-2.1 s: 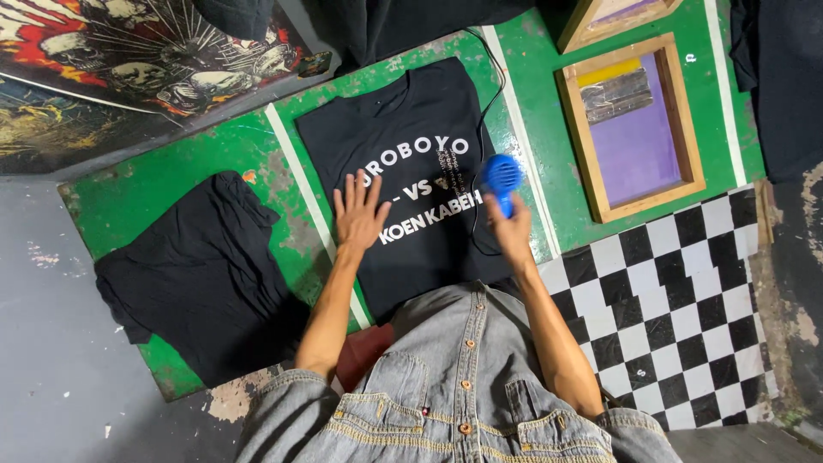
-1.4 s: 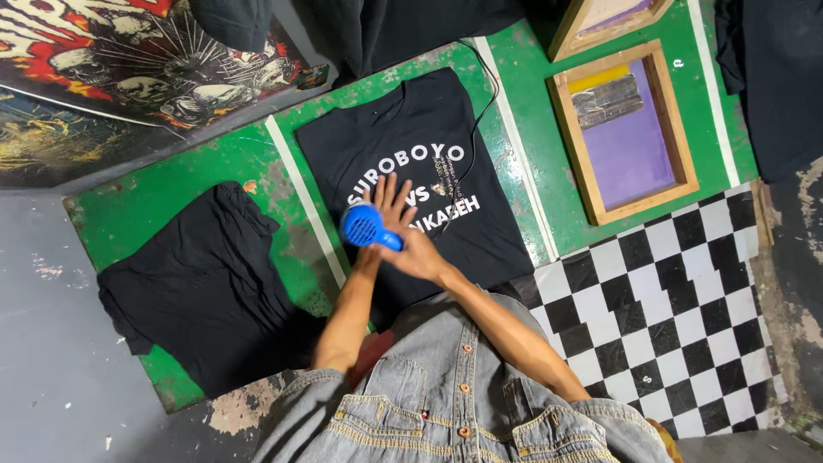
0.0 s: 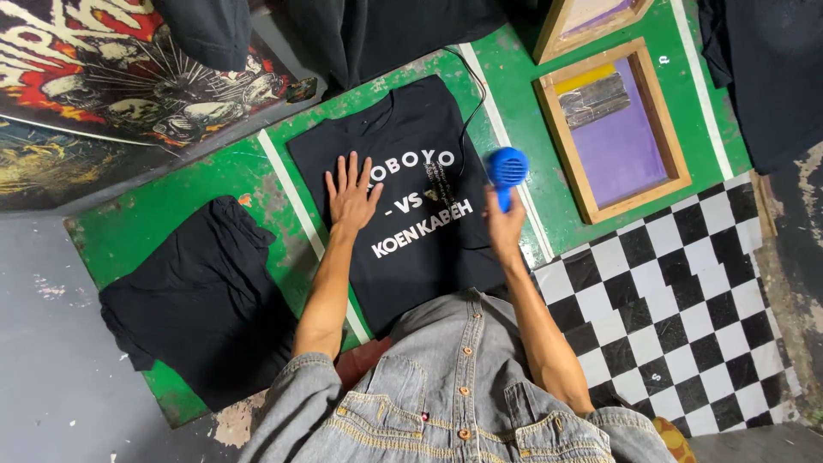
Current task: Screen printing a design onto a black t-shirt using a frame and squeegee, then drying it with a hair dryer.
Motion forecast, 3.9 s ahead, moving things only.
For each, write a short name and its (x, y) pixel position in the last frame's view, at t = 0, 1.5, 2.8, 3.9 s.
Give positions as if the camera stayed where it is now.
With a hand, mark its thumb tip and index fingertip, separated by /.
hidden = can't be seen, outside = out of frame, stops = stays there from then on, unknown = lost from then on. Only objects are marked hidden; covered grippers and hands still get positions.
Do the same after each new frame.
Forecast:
blue hair dryer: (507, 171) (429, 213) (407, 232) (360, 260)
left hand: (382, 187)/(371, 159) (454, 201)/(451, 170) (455, 202)/(452, 173) (436, 211)/(431, 182)
right hand: (485, 186)/(487, 196) (434, 233)/(442, 230) (413, 253)/(418, 246) (374, 283)/(376, 270)

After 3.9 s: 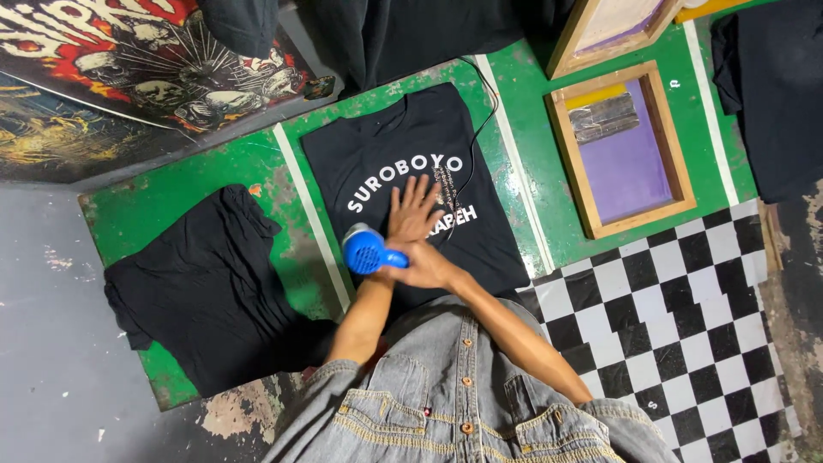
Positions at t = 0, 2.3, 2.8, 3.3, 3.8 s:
blue hair dryer: (368, 252) (429, 221) (468, 200) (429, 234) (529, 202)
left hand: (442, 213)/(439, 184) (419, 235)/(418, 207) (425, 260)/(417, 232) (417, 254)/(406, 229) (438, 252)/(430, 225)
right hand: (379, 275)/(382, 263) (429, 244)/(438, 243) (461, 223)/(468, 225) (433, 254)/(440, 252) (514, 216)/(517, 227)

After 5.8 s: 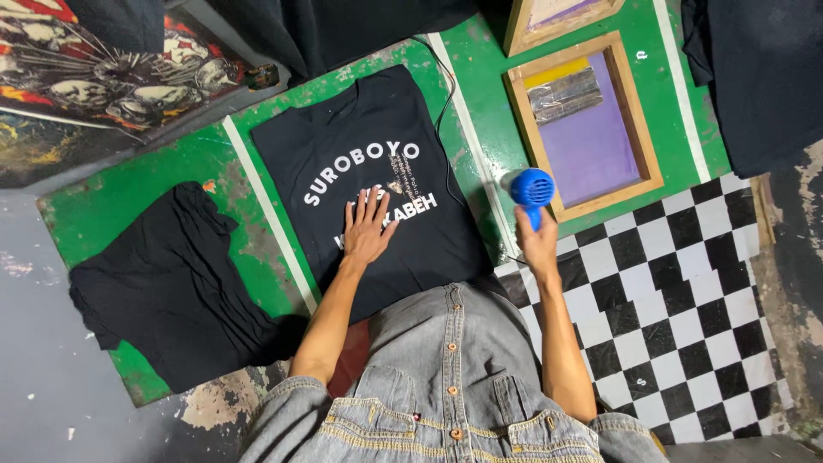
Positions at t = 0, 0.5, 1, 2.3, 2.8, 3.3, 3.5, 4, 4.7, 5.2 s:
blue hair dryer: (532, 192) (403, 237) (496, 188) (441, 211) (382, 225) (456, 174) (369, 212) (478, 183) (313, 280) (491, 191)
left hand: (397, 224)/(389, 195) (454, 238)/(451, 205) (377, 223)/(367, 202) (348, 211)/(339, 193) (355, 212)/(345, 190) (368, 207)/(355, 182) (392, 201)/(385, 174) (352, 193)/(340, 168) (416, 206)/(411, 176) (356, 196)/(348, 169)
right hand: (515, 211)/(516, 221) (414, 260)/(421, 254) (479, 204)/(483, 214) (430, 232)/(440, 241) (381, 246)/(395, 252) (443, 196)/(448, 206) (370, 235)/(381, 236) (465, 200)/(467, 213) (331, 298)/(339, 287) (474, 210)/(480, 216)

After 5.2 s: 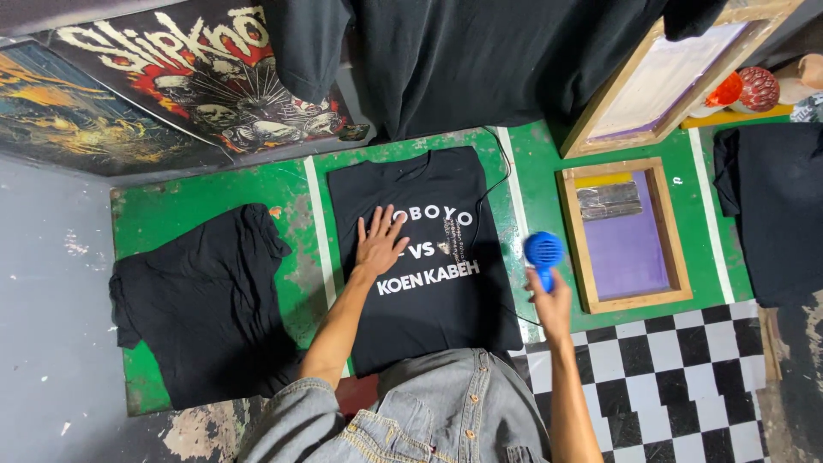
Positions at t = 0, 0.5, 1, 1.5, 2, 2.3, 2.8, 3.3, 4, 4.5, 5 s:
blue hair dryer: (543, 253) (486, 254) (431, 281) (539, 266) (414, 274) (485, 254) (500, 257) (430, 283) (486, 252) (433, 280) (500, 262)
left hand: (407, 240)/(404, 215) (432, 249)/(429, 222) (430, 254)/(430, 229) (405, 237)/(397, 214) (463, 254)/(466, 230) (431, 237)/(429, 215) (441, 245)/(435, 221) (443, 250)/(446, 227) (444, 244)/(442, 220) (449, 249)/(451, 226) (427, 231)/(420, 209)
right hand: (525, 268)/(528, 275) (473, 270)/(480, 276) (435, 305)/(443, 300) (523, 280)/(525, 291) (417, 302)/(425, 298) (473, 273)/(479, 282) (485, 275)/(488, 283) (428, 306)/(439, 309) (469, 271)/(477, 281) (431, 303)/(443, 308) (486, 280)/(492, 288)

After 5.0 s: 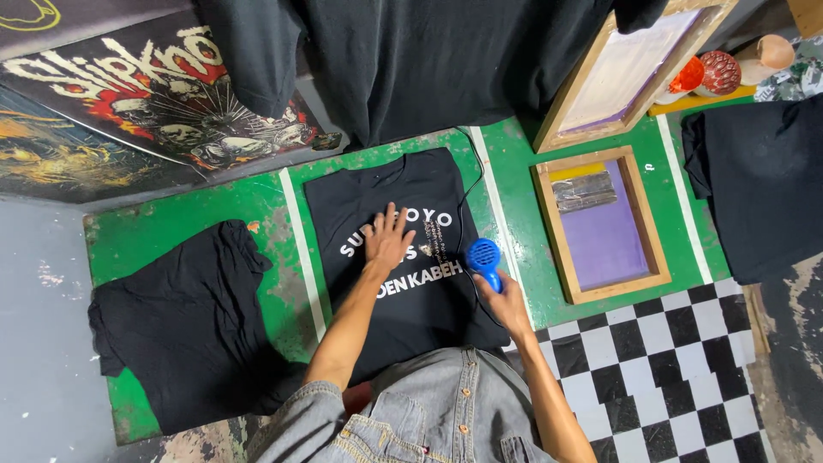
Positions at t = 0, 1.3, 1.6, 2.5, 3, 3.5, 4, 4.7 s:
blue hair dryer: (485, 258) (457, 253) (391, 294) (397, 311) (442, 288) (446, 273) (419, 291) (496, 266)
left hand: (413, 232)/(404, 210) (407, 254)/(400, 230) (395, 266)/(391, 242) (444, 310)/(439, 282) (403, 300)/(401, 274) (430, 295)/(423, 275) (459, 312)/(460, 294) (465, 302)/(458, 277)
right hand: (472, 277)/(479, 285) (446, 274)/(455, 281) (392, 320)/(405, 318) (402, 332)/(409, 326) (442, 309)/(448, 310) (442, 296)/(449, 295) (429, 316)/(431, 308) (487, 285)/(494, 290)

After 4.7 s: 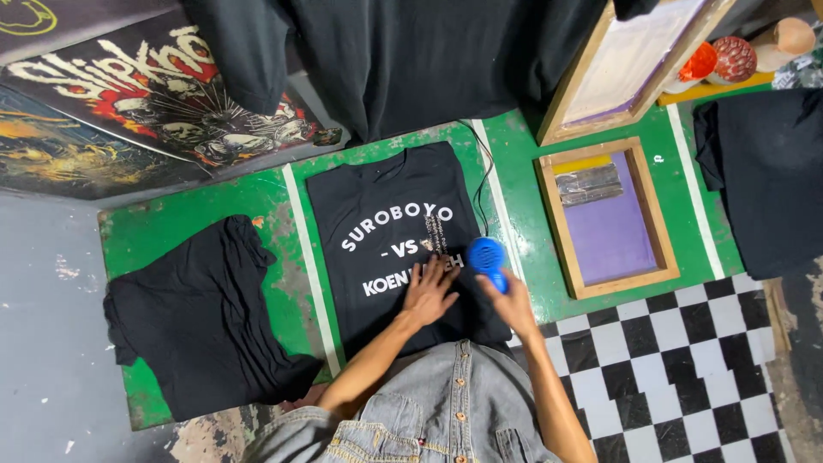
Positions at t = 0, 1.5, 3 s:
blue hair dryer: (486, 258) (366, 287) (395, 243)
left hand: (458, 295)/(452, 270) (410, 285)/(415, 261) (383, 258)/(378, 233)
right hand: (476, 277)/(484, 283) (371, 311)/(380, 304) (384, 264)/(392, 270)

